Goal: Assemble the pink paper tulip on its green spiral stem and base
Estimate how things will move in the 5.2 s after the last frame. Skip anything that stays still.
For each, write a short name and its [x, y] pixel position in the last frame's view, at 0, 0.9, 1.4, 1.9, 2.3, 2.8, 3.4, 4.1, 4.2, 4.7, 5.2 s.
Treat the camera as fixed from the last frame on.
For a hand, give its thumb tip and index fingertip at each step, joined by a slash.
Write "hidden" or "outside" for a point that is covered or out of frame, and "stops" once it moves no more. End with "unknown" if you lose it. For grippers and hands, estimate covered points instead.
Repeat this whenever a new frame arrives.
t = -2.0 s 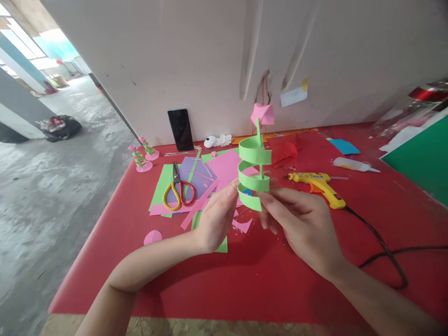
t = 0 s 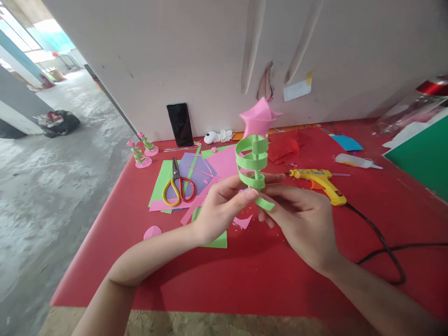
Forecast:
pink paper flower on green spiral stem: [255, 152] [278, 134] [264, 155] [280, 140] [306, 119] [349, 107] [324, 114] [297, 124] [297, 126] [301, 127] [299, 135]
left hand: [256, 187]/[280, 180] [248, 180]/[256, 162] [245, 171]/[255, 184] [234, 180]/[261, 166] [239, 170]/[263, 167] [242, 173]/[267, 165] [262, 186]/[264, 177] [261, 211]/[279, 216] [263, 210]/[271, 212] [255, 174]/[247, 169] [255, 170]/[247, 176]
right hand: [247, 191]/[253, 208] [263, 183]/[254, 196] [250, 196]/[246, 217] [267, 187]/[255, 202] [289, 173]/[280, 190] [309, 159]/[299, 166] [307, 163]/[300, 177] [285, 165]/[285, 188] [283, 166]/[284, 189] [281, 178]/[272, 190] [268, 190]/[257, 194]

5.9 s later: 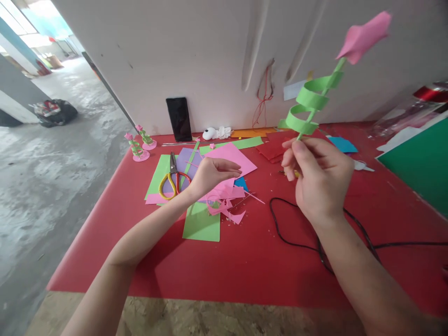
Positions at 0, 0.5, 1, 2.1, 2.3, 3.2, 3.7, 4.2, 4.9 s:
pink paper flower on green spiral stem: [322, 89] [377, 61] [430, 40] [287, 111] [294, 109] [277, 125] [279, 115] [272, 125] [265, 124]
left hand: [243, 173]/[241, 171] [257, 157]/[250, 157] [263, 137]/[258, 138] [255, 145]/[275, 146] [263, 155]/[272, 150] [276, 171]/[290, 164] [240, 136]/[259, 138] [252, 149]/[258, 152] [242, 161]/[251, 138]
right hand: [294, 139]/[285, 148] [329, 122]/[314, 134] [354, 110]/[343, 126] [272, 166]/[259, 172] [274, 164]/[263, 168] [261, 173]/[254, 175] [266, 163]/[254, 169] [262, 166]/[262, 187] [261, 161]/[260, 179]

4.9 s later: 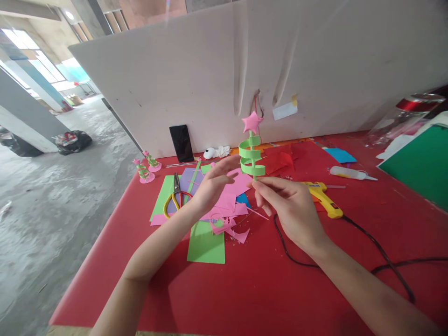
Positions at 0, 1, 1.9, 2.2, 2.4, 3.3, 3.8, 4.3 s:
pink paper flower on green spiral stem: [251, 149] [207, 157] [149, 212] [133, 231] [136, 239] [140, 243] stops
left hand: [236, 181]/[243, 160] [210, 158]/[203, 162] [148, 210]/[147, 211] [133, 233]/[133, 231] [134, 241]/[133, 239] [137, 247]/[136, 248] [139, 243]/[140, 241] [136, 245]/[135, 245]
right hand: [252, 182]/[253, 197] [233, 193]/[232, 194] [165, 261]/[162, 263] [165, 256]/[167, 254] [173, 256]/[173, 259] [159, 249]/[156, 246] [157, 245]/[157, 249] [157, 249]/[158, 251]

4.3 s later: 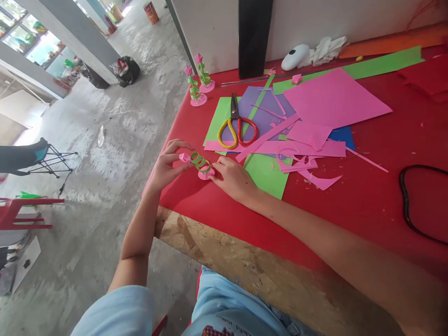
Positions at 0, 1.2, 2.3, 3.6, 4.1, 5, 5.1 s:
pink paper flower on green spiral stem: [198, 162] [197, 147] outside hidden hidden hidden hidden
left hand: [195, 164]/[194, 163] [193, 149]/[195, 150] [295, 165]/[314, 162] unknown
right hand: [212, 173]/[212, 175] [210, 166]/[208, 170] [428, 176]/[409, 177] unknown

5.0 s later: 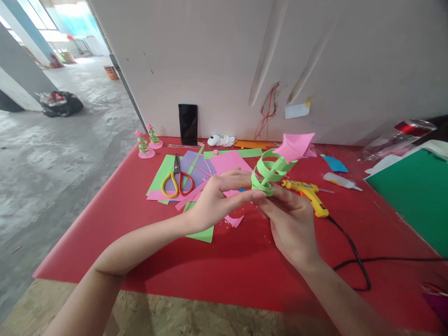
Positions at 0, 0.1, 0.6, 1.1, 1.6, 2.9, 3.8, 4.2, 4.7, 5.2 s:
pink paper flower on green spiral stem: [275, 166] [275, 166] [274, 170] [272, 173] [268, 173] [263, 165] [269, 151] [276, 152] [274, 155] [275, 151]
left hand: [272, 194]/[274, 199] [274, 194]/[274, 202] [274, 195]/[271, 197] [277, 196]/[270, 199] [277, 199]/[268, 203] [270, 199]/[271, 193] [259, 178]/[260, 182] [248, 173]/[266, 184] [248, 177]/[267, 179] [250, 190]/[264, 171]
right hand: [250, 195]/[256, 192] [249, 195]/[253, 192] [248, 196]/[252, 192] [249, 195]/[250, 193] [249, 195]/[247, 191] [252, 190]/[251, 189] [258, 188]/[253, 190] stops

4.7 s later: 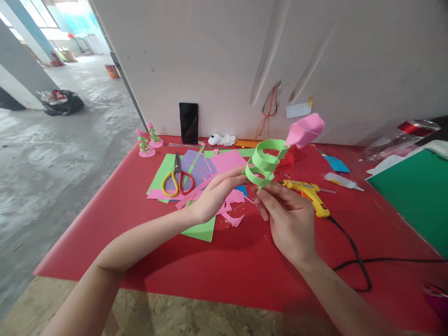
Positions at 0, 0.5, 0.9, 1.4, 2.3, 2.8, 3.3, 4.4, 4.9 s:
pink paper flower on green spiral stem: [275, 154] [277, 150] [273, 152] [255, 163] [232, 156] [209, 184] [218, 194] [232, 190] [241, 203]
round pink paper base: hidden hidden hidden hidden hidden [245, 190] [234, 213] stops
small green paper sheet: [202, 231] [202, 231] [202, 231] [202, 231] [202, 231] [202, 231] [209, 220] [216, 203] [216, 203]
pile of pink paper scraps: [232, 209] [232, 209] [232, 209] [232, 209] [232, 209] [232, 209] [232, 200] [220, 179] [220, 179]
left hand: [249, 176]/[268, 178] [250, 189]/[265, 170] [235, 163]/[234, 156] [255, 178]/[249, 179] [233, 169]/[229, 170] [213, 194]/[207, 198] [223, 199]/[215, 201] [234, 199]/[230, 196] [242, 212]/[238, 207]
right hand: [256, 190]/[251, 192] [258, 188]/[251, 186] [256, 187]/[253, 190] [247, 191]/[244, 194] [236, 201]/[232, 189] [241, 201]/[239, 189] [234, 221]/[228, 211] [249, 219]/[247, 215] [256, 224]/[251, 225]

